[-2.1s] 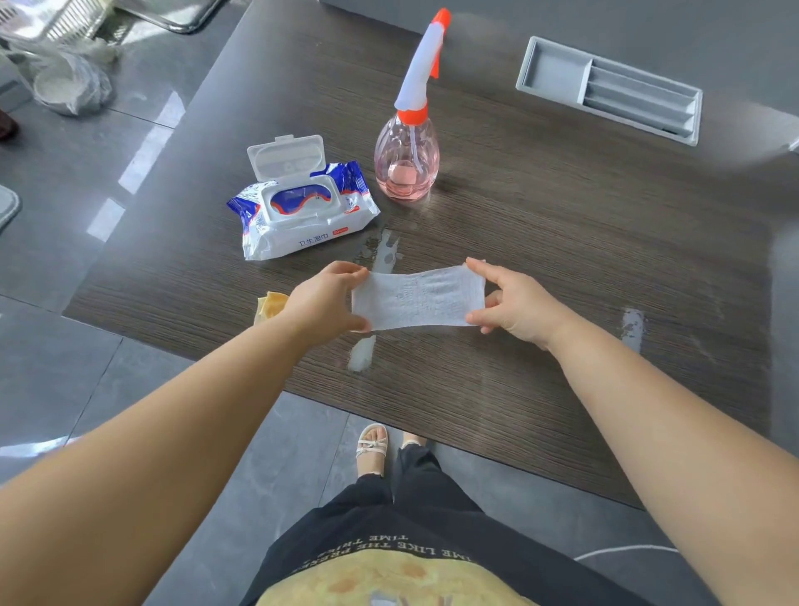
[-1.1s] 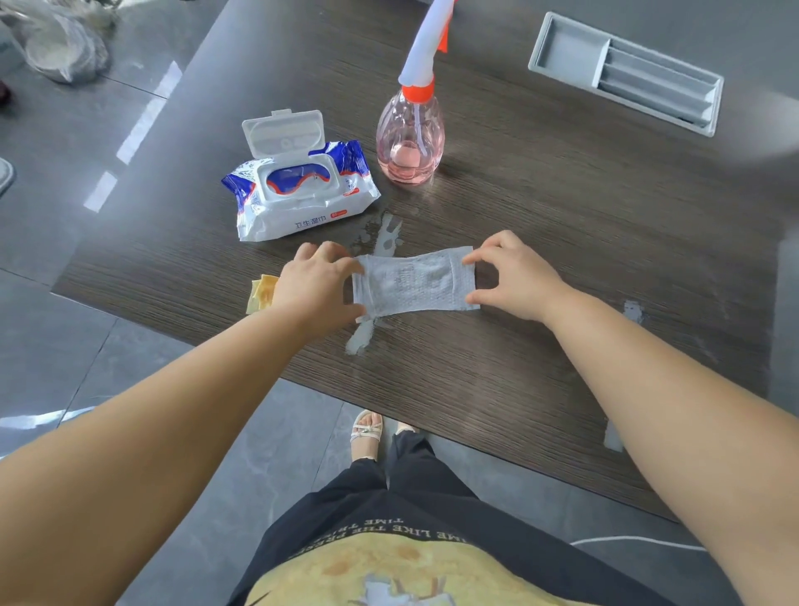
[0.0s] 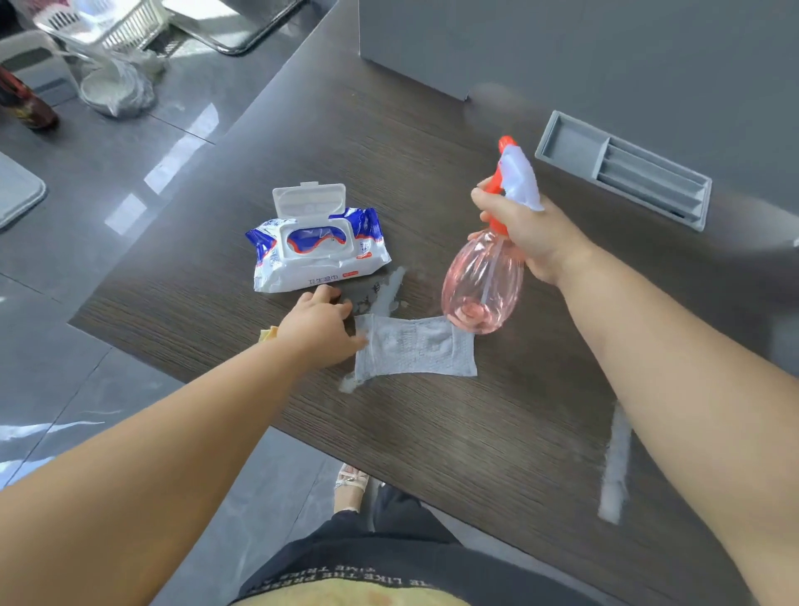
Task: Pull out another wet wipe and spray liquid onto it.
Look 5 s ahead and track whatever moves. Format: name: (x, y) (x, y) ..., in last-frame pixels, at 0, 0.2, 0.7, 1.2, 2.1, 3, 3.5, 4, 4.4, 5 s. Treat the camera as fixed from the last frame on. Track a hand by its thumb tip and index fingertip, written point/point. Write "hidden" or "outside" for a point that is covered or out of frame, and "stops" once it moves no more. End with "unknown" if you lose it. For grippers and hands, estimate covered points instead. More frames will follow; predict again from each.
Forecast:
pink spray bottle with white and orange trigger: (488, 262) (488, 350) (443, 471) (476, 460) (464, 460) (479, 434) (505, 434) (480, 400) (476, 235) (418, 185)
left hand: (371, 333)/(352, 296) (366, 384)/(348, 301) (355, 404)/(348, 294) (353, 404)/(347, 293) (355, 404)/(347, 294) (354, 402)/(347, 295) (354, 402)/(348, 297) (355, 401)/(350, 296) (357, 399)/(352, 294) (360, 396)/(352, 291)
right hand: (465, 195)/(473, 181) (455, 278)/(455, 269) (379, 390)/(392, 350) (425, 380)/(431, 371) (397, 384)/(407, 371) (418, 361)/(426, 371) (451, 364)/(455, 367) (440, 342)/(433, 296) (477, 169)/(484, 163) (386, 194)/(435, 154)

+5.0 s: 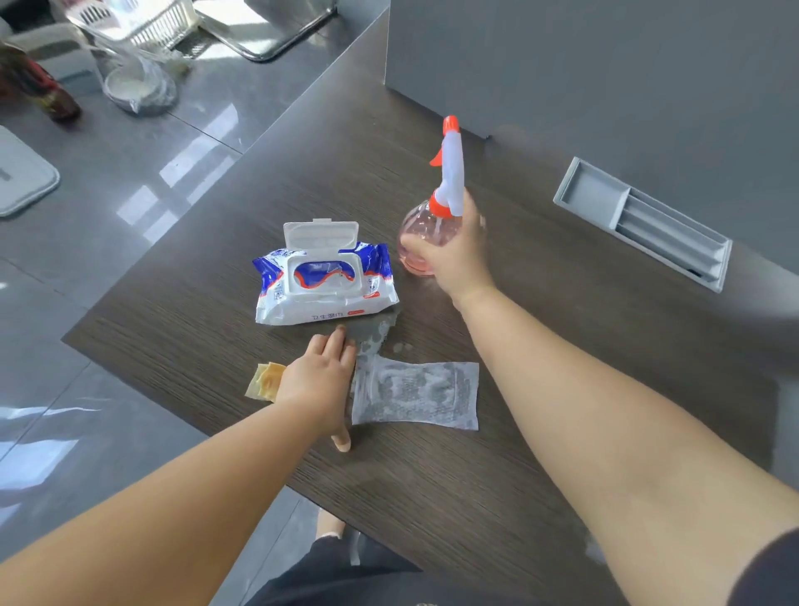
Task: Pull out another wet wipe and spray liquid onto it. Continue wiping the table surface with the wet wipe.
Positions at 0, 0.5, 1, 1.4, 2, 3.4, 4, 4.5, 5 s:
white wet wipe: (416, 392) (416, 392) (414, 393) (369, 397) (374, 390) (484, 347) (503, 277) (529, 264) (543, 235)
pink spray bottle with white and orange trigger: (433, 227) (422, 211) stops
left hand: (354, 444)/(355, 330) (352, 444)/(353, 330) (350, 453)/(350, 335) (342, 450)/(350, 333) (341, 446)/(350, 332) (399, 360)/(394, 324) (397, 372)/(393, 331) (437, 347)/(431, 319) (457, 329)/(447, 292)
right hand: (400, 235)/(452, 196) (421, 272)/(461, 241) (477, 391)/(477, 391) (385, 379)/(387, 378) (351, 419)/(380, 364) (456, 365)/(483, 326) (467, 293)/(495, 263) (493, 279)/(519, 254) (511, 247)/(531, 223)

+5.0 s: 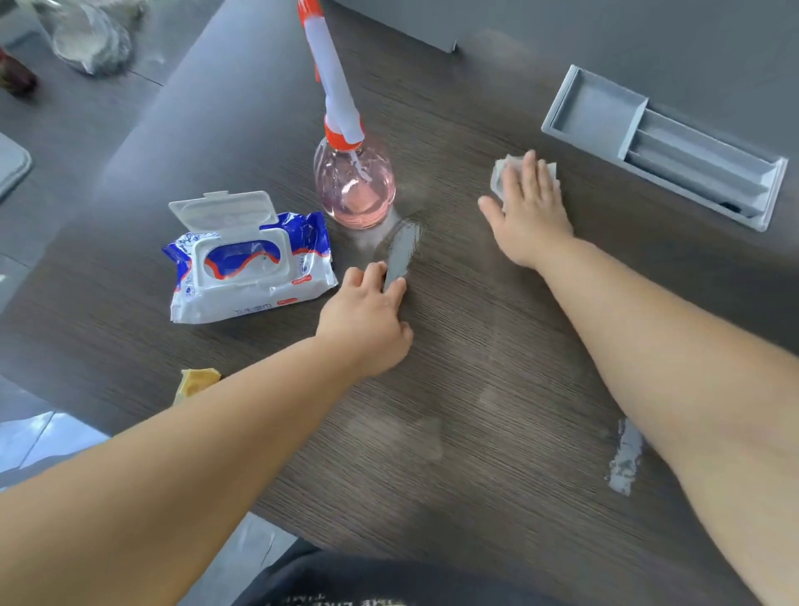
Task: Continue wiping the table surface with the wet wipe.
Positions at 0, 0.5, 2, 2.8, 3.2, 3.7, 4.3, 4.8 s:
white wet wipe: (522, 179) (521, 163) (627, 195) (566, 306) (519, 373) (462, 435) (437, 421) (397, 451)
left hand: (411, 312)/(402, 265) (419, 325)/(403, 272) (501, 389)/(490, 277) (503, 390)/(495, 279) (424, 393)/(422, 325) (377, 434)/(388, 377) (380, 430)/(389, 380) (349, 423)/(364, 374)
right hand: (484, 198)/(512, 162) (483, 184)/(511, 147) (587, 206)/(614, 176) (520, 332)/(558, 282) (465, 391)/(528, 349) (407, 457)/(466, 409) (390, 446)/(438, 389) (346, 503)/(394, 438)

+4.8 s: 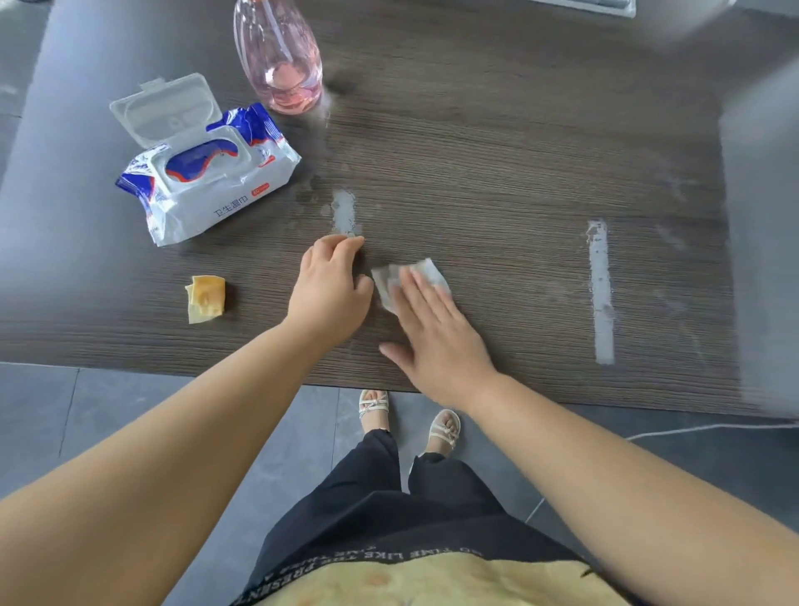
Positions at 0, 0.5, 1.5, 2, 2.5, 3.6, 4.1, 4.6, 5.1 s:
white wet wipe: (409, 285) (387, 325) (303, 324) (369, 341) (487, 353) (750, 360) (766, 341) (744, 278) (735, 238)
left hand: (359, 271)/(355, 231) (329, 288)/(331, 253) (251, 352)/(244, 319) (302, 350)/(293, 318) (458, 355)/(447, 328) (591, 370)/(572, 320) (607, 339)/(584, 303) (586, 289)/(555, 253) (592, 250)/(567, 223)
right hand: (383, 335)/(403, 286) (372, 388)/(374, 328) (312, 389)/(288, 329) (369, 400)/(360, 347) (482, 407)/(478, 357) (704, 378)/(721, 339) (719, 348)/(751, 322) (698, 277)/(735, 264) (684, 243)/(715, 225)

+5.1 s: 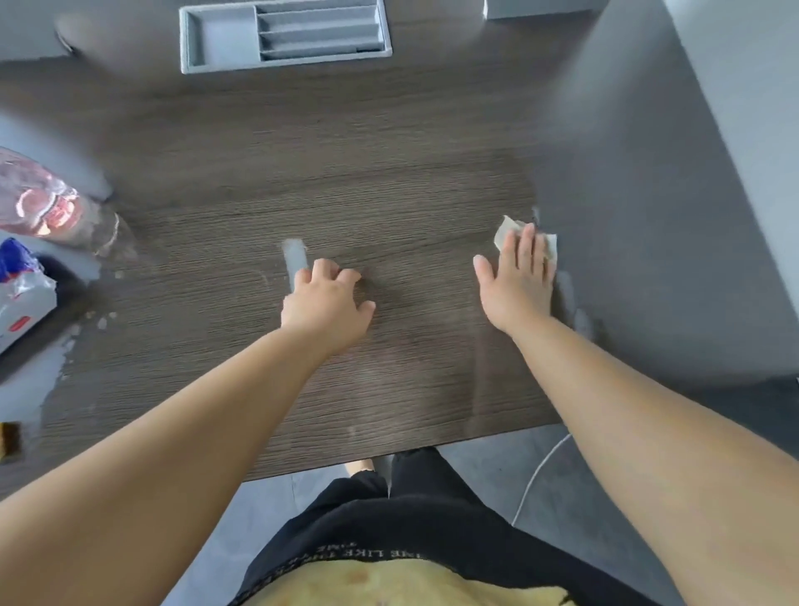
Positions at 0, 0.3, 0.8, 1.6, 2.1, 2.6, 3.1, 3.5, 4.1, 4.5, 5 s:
white wet wipe: (526, 242) (441, 259) (449, 223) (425, 223) (428, 224) (401, 197) (369, 139) (331, 120) (309, 141) (254, 137) (201, 112)
left hand: (373, 295)/(356, 269) (344, 283)/(333, 235) (356, 274)/(340, 233) (360, 236)/(348, 195) (373, 243)/(349, 207) (316, 195)/(282, 171) (330, 214)/(281, 171) (329, 214)/(280, 171) (297, 185)/(266, 173) (233, 256)/(165, 209) (235, 258)/(171, 215)
right hand: (479, 259)/(512, 231) (428, 303)/(427, 253) (436, 268)/(435, 220) (419, 277)/(412, 227) (424, 274)/(414, 223) (391, 252)/(382, 205) (366, 180)/(358, 137) (313, 161)/(313, 120) (311, 180)/(299, 140) (245, 177)/(241, 138) (200, 147)/(191, 111)

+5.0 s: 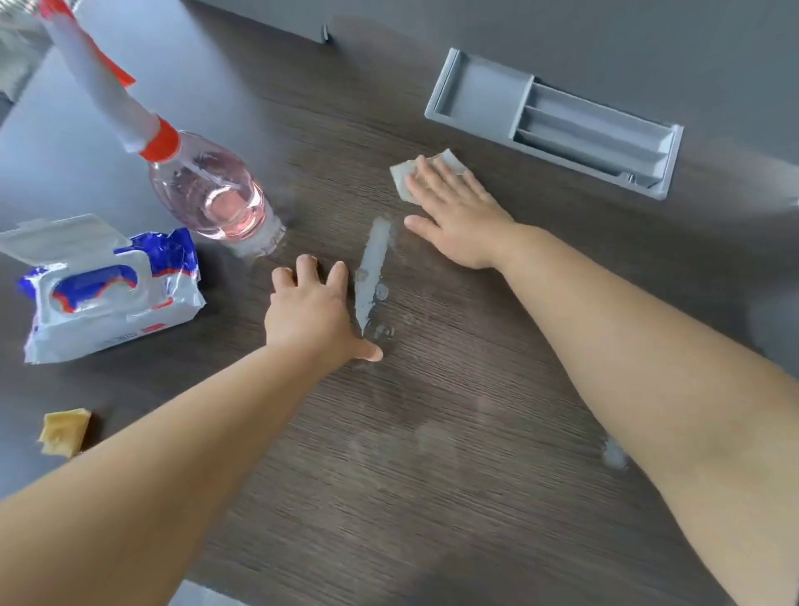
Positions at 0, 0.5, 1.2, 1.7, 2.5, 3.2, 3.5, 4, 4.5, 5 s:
white wet wipe: (427, 175) (396, 149) (405, 299) (441, 417) (510, 436) (347, 440) (316, 412) (272, 401) (256, 357) (300, 267)
left hand: (383, 354)/(340, 268) (385, 353)/(339, 260) (384, 349)/(339, 264) (388, 369)/(373, 309) (319, 455)/(312, 410) (269, 511)/(233, 404) (272, 513)/(237, 410) stops
right hand: (407, 214)/(415, 164) (369, 184)/(378, 141) (378, 352)/(385, 288) (425, 484)/(425, 403) (448, 466)/(497, 412) (328, 492)/(335, 422) (274, 464)/(303, 392) (260, 459)/(261, 388) (254, 408)/(244, 344) (286, 317)/(287, 260)

